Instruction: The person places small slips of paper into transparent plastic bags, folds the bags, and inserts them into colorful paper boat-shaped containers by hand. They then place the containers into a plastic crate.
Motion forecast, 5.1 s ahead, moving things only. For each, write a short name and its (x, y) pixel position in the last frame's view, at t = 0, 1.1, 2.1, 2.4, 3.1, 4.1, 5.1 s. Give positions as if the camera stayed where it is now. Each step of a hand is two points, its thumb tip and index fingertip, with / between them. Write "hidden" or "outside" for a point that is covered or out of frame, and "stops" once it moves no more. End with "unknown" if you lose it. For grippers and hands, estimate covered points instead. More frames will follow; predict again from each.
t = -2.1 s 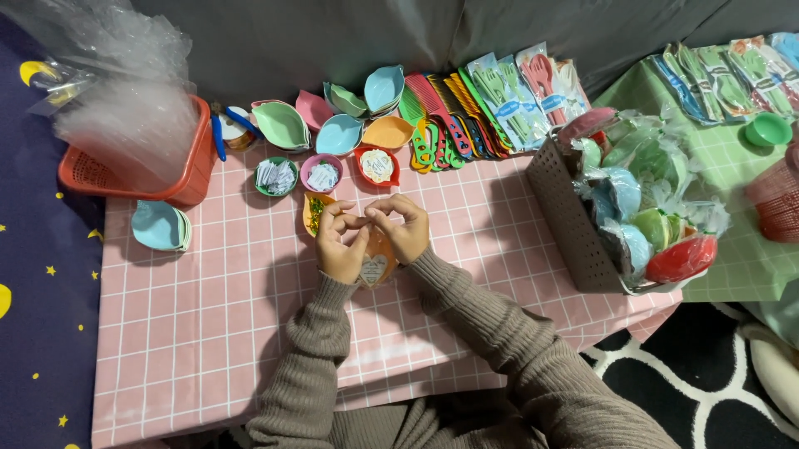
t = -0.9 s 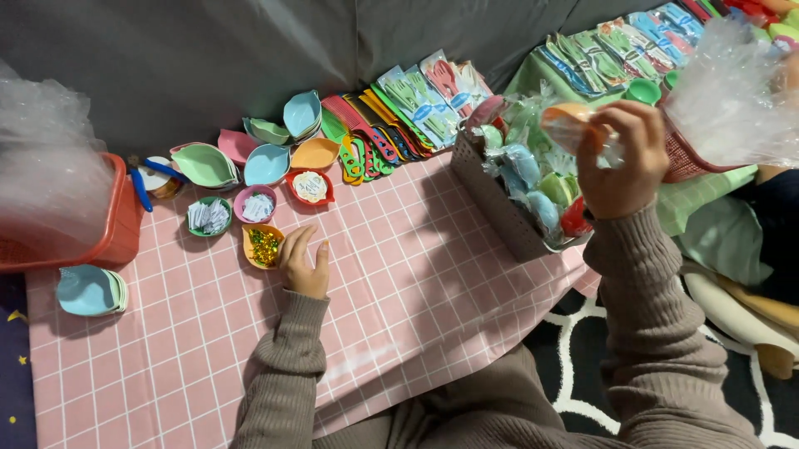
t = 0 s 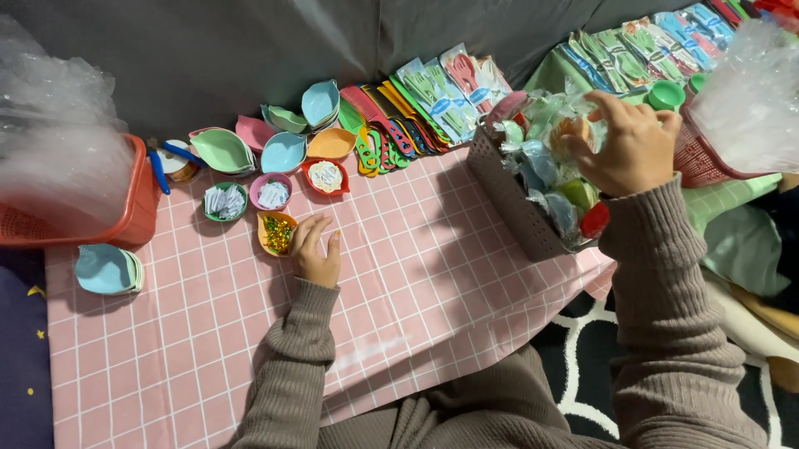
clear plastic bag: hidden hidden outside (203, 230) (358, 237) (387, 260) (367, 254)
blue leaf-shaped dish: (104, 268) (104, 268) (104, 268) (104, 268) (104, 268) (104, 268) (165, 269)
stack of green leaf-shaped dishes: (116, 272) (116, 272) (116, 272) (116, 272) (116, 272) (116, 272) (175, 273)
left hand: (333, 233)/(332, 218) (227, 232)/(222, 222) outside (160, 219)/(98, 197) (341, 227)/(329, 223) (316, 220)/(315, 220) (153, 270)/(139, 271)
right hand: (565, 137)/(588, 96) (347, 217)/(339, 215) (357, 210)/(348, 206) (349, 204)/(343, 203) (348, 210)/(342, 195) (361, 211)/(368, 220) (365, 203)/(371, 209)

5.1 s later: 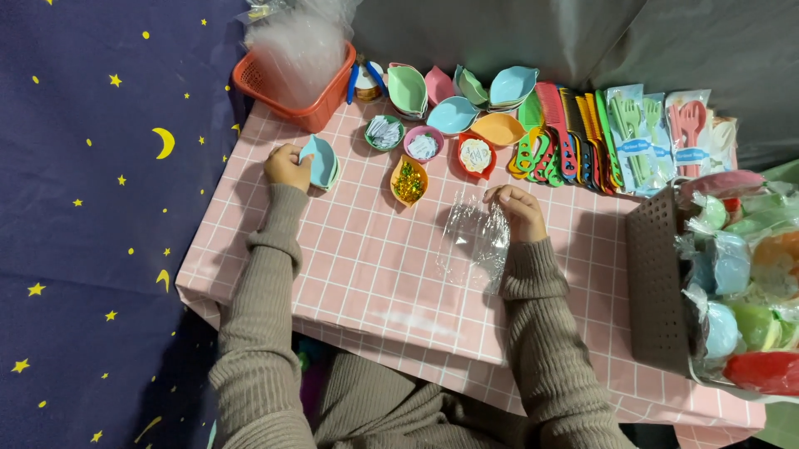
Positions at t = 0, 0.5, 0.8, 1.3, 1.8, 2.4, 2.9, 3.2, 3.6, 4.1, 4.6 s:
clear plastic bag: (476, 242) (475, 244) (472, 244) (487, 252) (489, 258) (474, 257) (464, 247) (466, 244) (475, 246) (468, 242) (453, 226)
blue leaf-shaped dish: (317, 161) (322, 151) (327, 151) (455, 171) (457, 188) (447, 184) (451, 181) (459, 187) (472, 196) (471, 197) (457, 190)
left hand: (309, 156)/(301, 152) (304, 140)/(303, 146) (312, 148)/(299, 135) (444, 180)/(444, 142) (443, 184)/(451, 148) (433, 175)/(431, 147) (435, 176)/(433, 154) (448, 181)/(446, 158) (456, 187)/(458, 174) (459, 188)/(460, 169) (444, 177)/(440, 161)
right hand: (503, 196)/(504, 206) (501, 199)/(502, 206) (499, 201)/(500, 208) (499, 210)/(502, 217) (496, 207)/(495, 214) (477, 216)/(476, 221) (472, 219)/(468, 217) (481, 208)/(478, 207) (485, 202)/(483, 198) (490, 192)/(488, 181) (483, 159)/(484, 149)

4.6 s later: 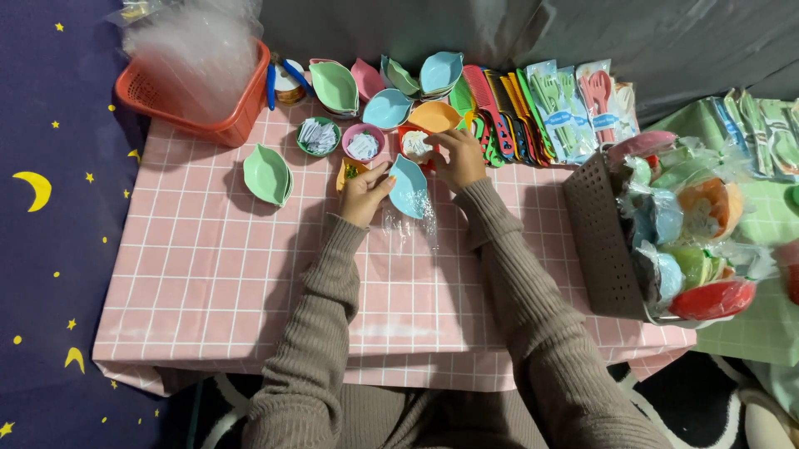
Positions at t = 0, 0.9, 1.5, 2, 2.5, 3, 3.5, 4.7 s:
clear plastic bag: (409, 224) (416, 228) (422, 235) (421, 233) (425, 230) (422, 230) (432, 231) (418, 230)
blue leaf-shaped dish: (408, 187) (414, 189) (420, 194) (420, 190) (425, 188) (420, 188) (421, 189) (415, 217)
white heart-shaped paper slip: (417, 143) (444, 143) (417, 195) (419, 193) (423, 193) (419, 190) (421, 191) (416, 218)
left hand: (392, 176)/(384, 160) (398, 179)/(393, 162) (408, 182)/(404, 166) (406, 181)/(402, 164) (412, 188)/(404, 164) (406, 182)/(399, 157) (411, 190)/(406, 154) (412, 182)/(413, 176)
right hand: (426, 151)/(426, 141) (447, 145)/(446, 125) (418, 183)/(418, 177) (428, 204)/(424, 151) (431, 197)/(431, 149) (438, 193)/(432, 165) (434, 187)/(433, 171) (429, 193)/(431, 189)

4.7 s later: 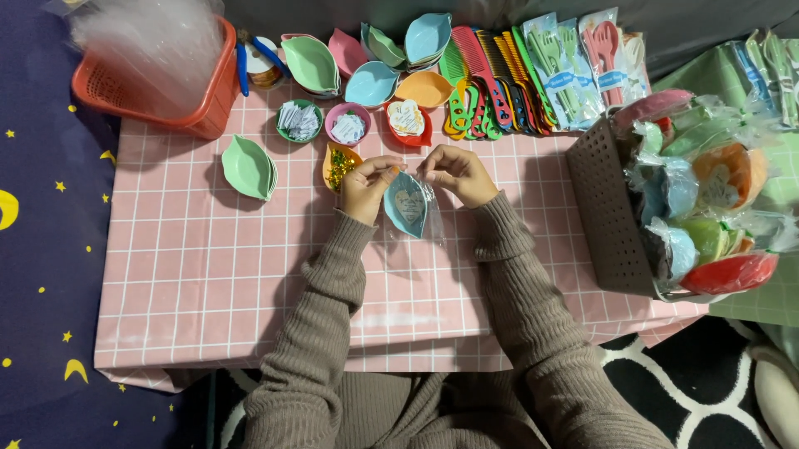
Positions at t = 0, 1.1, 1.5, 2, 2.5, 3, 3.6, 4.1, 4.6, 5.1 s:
clear plastic bag: (411, 217) (414, 204) (417, 212) (419, 206) (438, 209) (432, 212) (431, 211) (439, 204) (447, 207) (454, 213)
blue leaf-shaped dish: (406, 203) (418, 196) (418, 220) (419, 206) (439, 214) (432, 218) (432, 215) (440, 212) (448, 210) (453, 213)
white heart-shaped paper slip: (407, 205) (417, 195) (415, 218) (419, 208) (439, 217) hidden hidden hidden hidden hidden
left hand: (401, 166)/(401, 159) (395, 164)/(397, 163) (404, 172)/(403, 170) (411, 174)/(409, 170) (427, 188)/(426, 184) (430, 186)/(429, 185) (428, 182)/(429, 174) (385, 163)/(387, 159) (337, 155)/(330, 147) (338, 162)/(338, 159)
right hand: (419, 177)/(421, 172) (421, 169)/(426, 150) (411, 186)/(414, 177) (439, 150)/(451, 125) (446, 166)/(431, 174) (440, 173)/(429, 183) (437, 180)/(433, 191) (437, 183)/(435, 187) (448, 175)/(441, 188) (445, 175)/(436, 178)

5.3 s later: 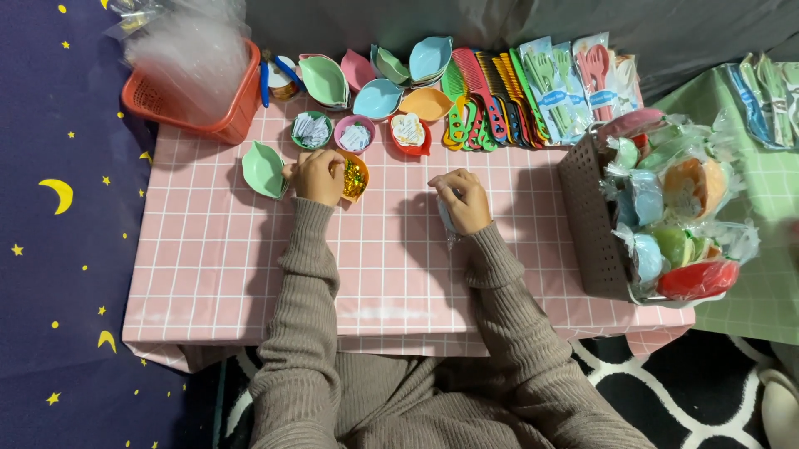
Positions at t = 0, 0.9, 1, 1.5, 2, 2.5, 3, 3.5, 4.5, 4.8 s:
clear plastic bag: (447, 216) (443, 218) (442, 218) (442, 217) (441, 218) (431, 220) (425, 219) (425, 218) (431, 219) (439, 225)
blue leaf-shaped dish: (446, 216) (442, 219) (441, 220) (441, 220) (440, 220) (431, 224) (425, 223) (425, 222) (431, 222) (439, 231)
gold twist tie: hidden hidden hidden hidden (341, 170) (372, 169) (425, 184) (430, 186) (428, 190) (430, 193)
left hand: (342, 167)/(341, 163) (352, 172)/(350, 167) (351, 174)/(351, 165) (345, 168)/(353, 163) (348, 171)/(348, 167) (376, 169)/(372, 162) (423, 184)/(422, 178) (426, 187)/(426, 181) (428, 195)/(425, 179) (431, 200)/(431, 182)

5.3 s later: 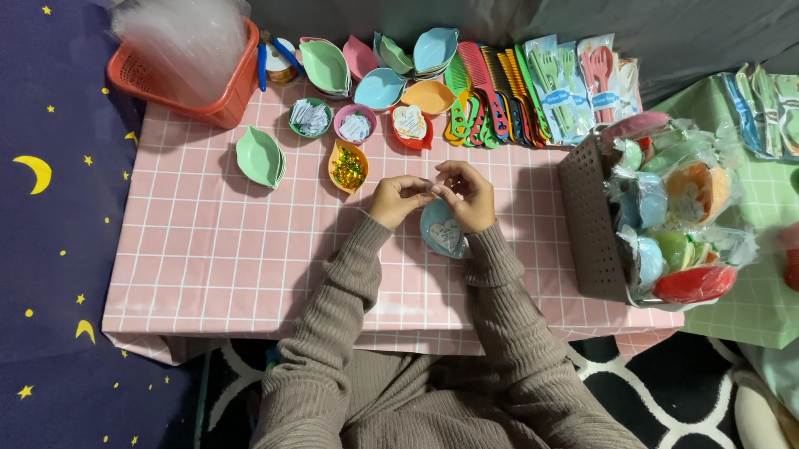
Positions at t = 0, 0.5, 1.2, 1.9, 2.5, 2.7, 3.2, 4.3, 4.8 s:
clear plastic bag: (443, 223) (443, 225) (441, 222) (437, 221) (429, 213) (420, 211) (419, 206) stops
blue leaf-shaped dish: (443, 229) (443, 230) (442, 227) (438, 225) (429, 215) (420, 214) (419, 209) stops
white heart-shaped paper slip: (444, 233) (444, 235) (442, 231) (439, 231) (431, 220) (424, 217) (417, 214) hidden hidden
gold twist tie: (433, 192) (431, 193) (432, 186) (430, 188) (426, 183) (421, 180) stops
left hand: (436, 196)/(434, 183) (439, 201)/(434, 188) (437, 196)/(433, 182) (433, 196)/(432, 180) (427, 181)/(423, 177) (422, 178)/(416, 168) (416, 176)/(410, 170) (418, 176)/(412, 161) (414, 174)/(410, 161)
right hand: (430, 185)/(438, 166) (426, 190)/(438, 171) (431, 184)/(427, 177) (427, 191)/(436, 165) (431, 184)/(440, 169) (428, 185)/(436, 168) (420, 187)/(418, 179) stops

